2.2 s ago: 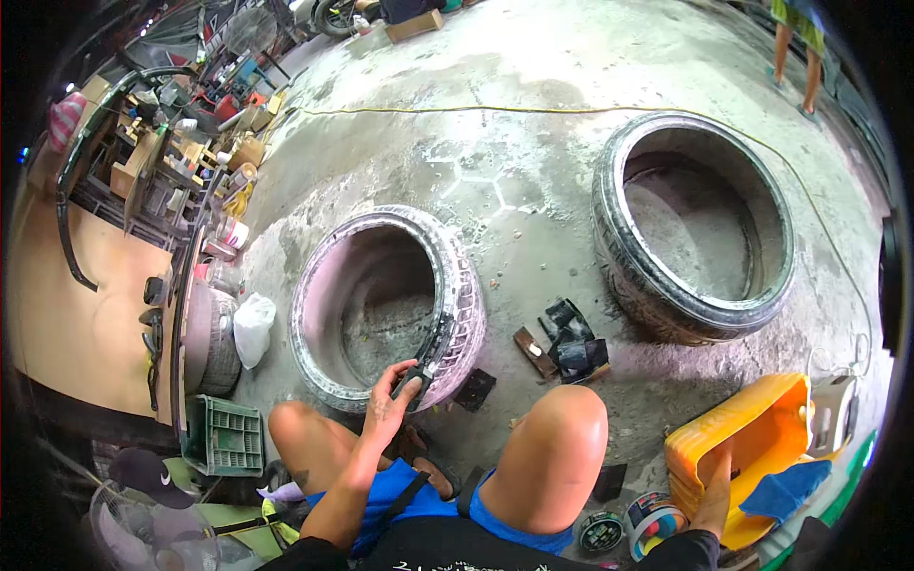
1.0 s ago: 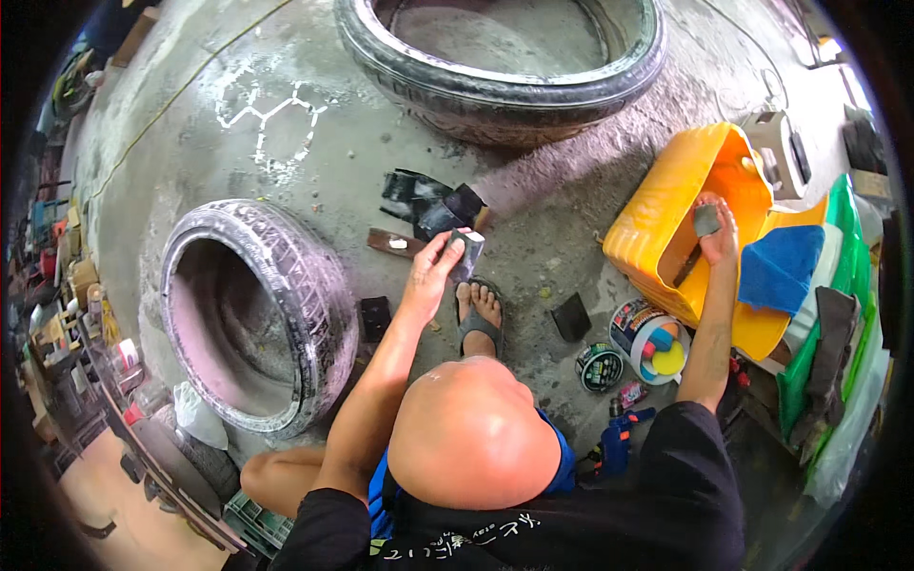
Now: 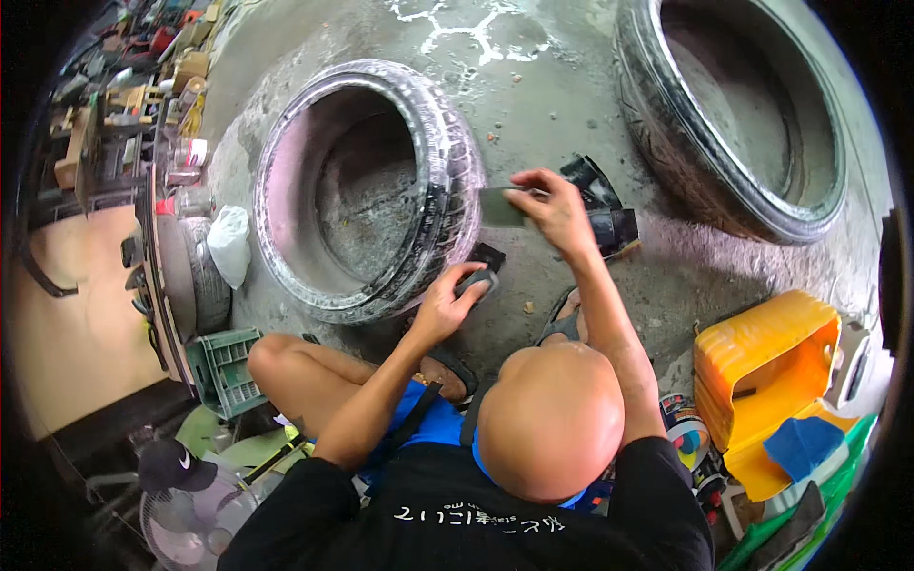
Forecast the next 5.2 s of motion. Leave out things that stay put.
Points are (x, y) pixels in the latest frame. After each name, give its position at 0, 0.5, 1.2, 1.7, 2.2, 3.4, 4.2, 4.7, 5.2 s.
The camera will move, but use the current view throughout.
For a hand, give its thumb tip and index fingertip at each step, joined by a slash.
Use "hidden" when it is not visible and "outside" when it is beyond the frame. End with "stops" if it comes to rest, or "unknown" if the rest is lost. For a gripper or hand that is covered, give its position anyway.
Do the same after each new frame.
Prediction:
black plastic part: (481, 271) (399, 277) (382, 298) stops
gray sandpaper square: (500, 207) (408, 217) stops
left hand: (490, 287)/(486, 270) (414, 285)/(383, 253) (302, 378)/(257, 355) (363, 461)/(369, 442) (349, 437)/(342, 433) (338, 414)/(336, 398) (430, 514)/(446, 496) outside/(400, 570) outside
right hand: (514, 195)/(515, 184) (474, 165)/(484, 142) (617, 363)/(597, 353) (542, 327)/(547, 319) (392, 418)/(386, 401) (259, 327)/(297, 278) (282, 345)/(286, 337) (304, 264)/(315, 260) (323, 244)/(331, 242)

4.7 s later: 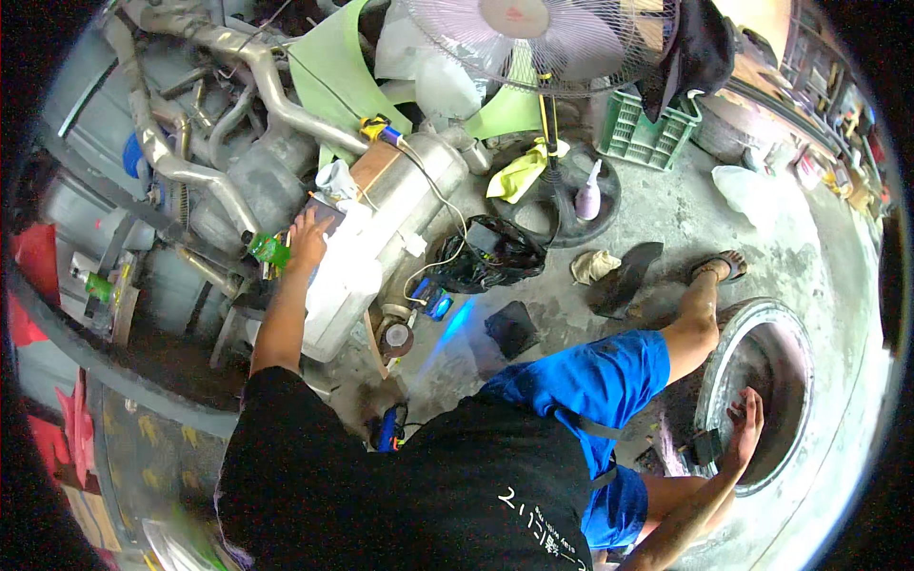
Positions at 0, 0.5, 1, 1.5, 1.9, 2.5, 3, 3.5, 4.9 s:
green drink bottle: (269, 250) (269, 250) (269, 250) (274, 240) (638, 321) (673, 459) (683, 422) (665, 459) (678, 433)
black bottle cap: (247, 237) (247, 237) (247, 237) (240, 221) (674, 285) (699, 455) hidden hidden hidden
left hand: (320, 237)/(332, 217) (317, 232)/(325, 219) (262, 218)/(223, 223) (275, 214)/(257, 214) (628, 331)/(672, 249) (683, 472)/(704, 439) (709, 422)/(707, 401) (680, 486)/(714, 461) (697, 446)/(710, 417)
right hand: (754, 396)/(746, 390) (750, 407)/(744, 400) (751, 397)/(745, 390) (748, 401)/(742, 394) (646, 442)/(697, 386) (646, 460)/(676, 443) (661, 413)/(688, 406) (632, 450)/(663, 419) (654, 434)/(672, 408)

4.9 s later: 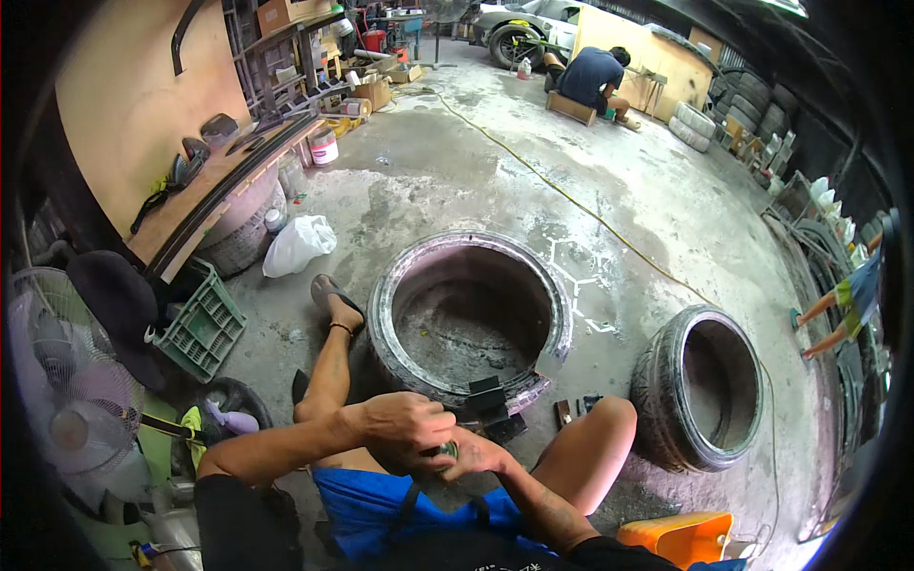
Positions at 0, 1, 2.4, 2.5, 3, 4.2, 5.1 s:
green drink bottle: (446, 453) (444, 432) (446, 439) (440, 440) (443, 433) stops
left hand: (453, 453)/(429, 433) (451, 428)/(429, 418) (441, 441)/(440, 418) (435, 454)/(443, 428) (445, 437)/(435, 410) (442, 441)/(431, 415) (437, 440)/(426, 414)
right hand: (442, 474)/(422, 451) (428, 453)/(423, 423) (434, 458)/(427, 422) (433, 465)/(422, 429) (429, 456)/(428, 421) stops

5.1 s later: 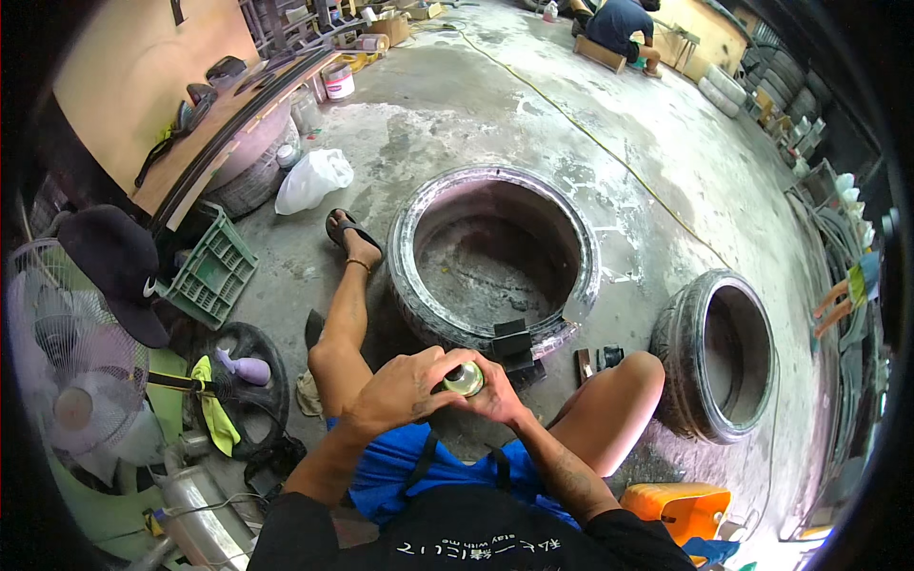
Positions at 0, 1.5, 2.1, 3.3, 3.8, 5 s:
black bottle cap: (454, 373) hidden (449, 369) (444, 373) (446, 374) (428, 347)
left hand: (464, 388)/(452, 360) (463, 371)/(436, 364) (459, 379)/(441, 360) (453, 387)/(437, 359) (458, 377)/(443, 363) (444, 360)/(424, 338)

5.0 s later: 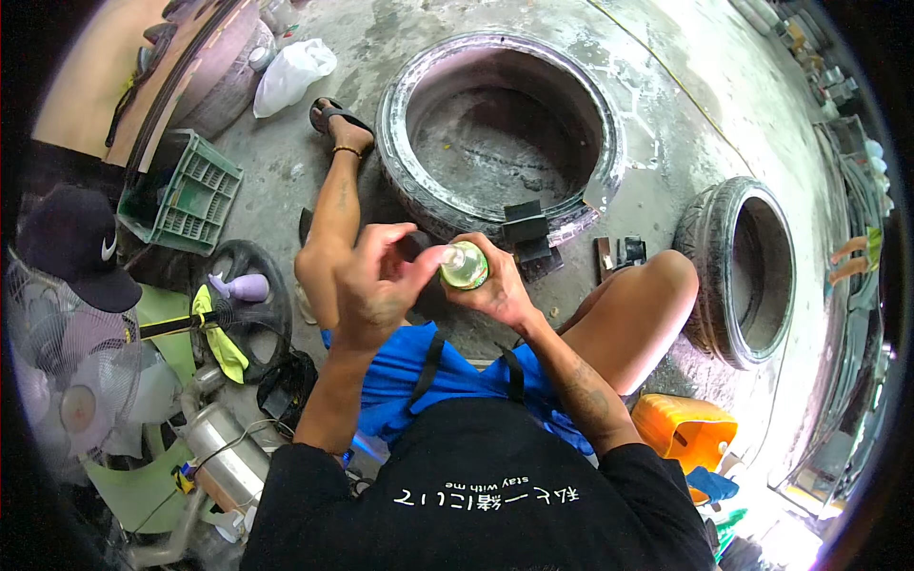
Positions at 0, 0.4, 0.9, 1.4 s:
green drink bottle: (464, 266) (484, 308) (471, 433) (515, 476)
left hand: (441, 256)/(414, 229) (443, 255)/(436, 244) (450, 290)/(451, 275) (454, 296)/(450, 284)
right hand: (445, 291)/(451, 246) (458, 330)/(458, 270) (439, 466)/(370, 437) (404, 512)/(398, 558)

